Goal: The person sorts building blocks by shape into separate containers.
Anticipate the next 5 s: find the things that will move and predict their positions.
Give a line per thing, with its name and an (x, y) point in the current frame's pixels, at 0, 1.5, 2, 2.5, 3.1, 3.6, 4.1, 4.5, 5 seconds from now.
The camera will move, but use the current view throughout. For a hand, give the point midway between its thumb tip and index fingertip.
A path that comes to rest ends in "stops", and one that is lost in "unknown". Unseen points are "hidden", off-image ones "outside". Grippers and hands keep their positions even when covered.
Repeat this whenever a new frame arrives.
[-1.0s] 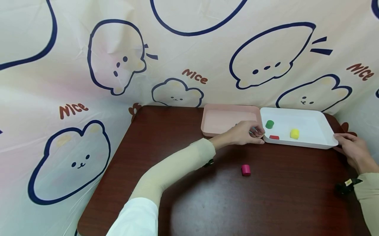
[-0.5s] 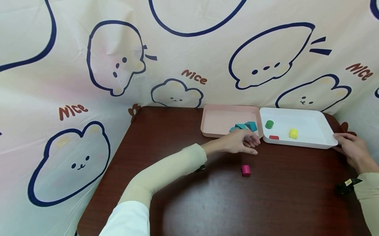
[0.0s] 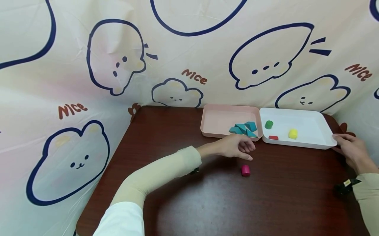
magenta cylinder block: (245, 170) (246, 170) (246, 169) (246, 170) (251, 164) (255, 154) (256, 147) (256, 138) (261, 134)
left hand: (249, 154) (244, 170) (243, 171) (243, 172) (248, 165) (252, 154) (253, 147) (253, 138) (257, 133)

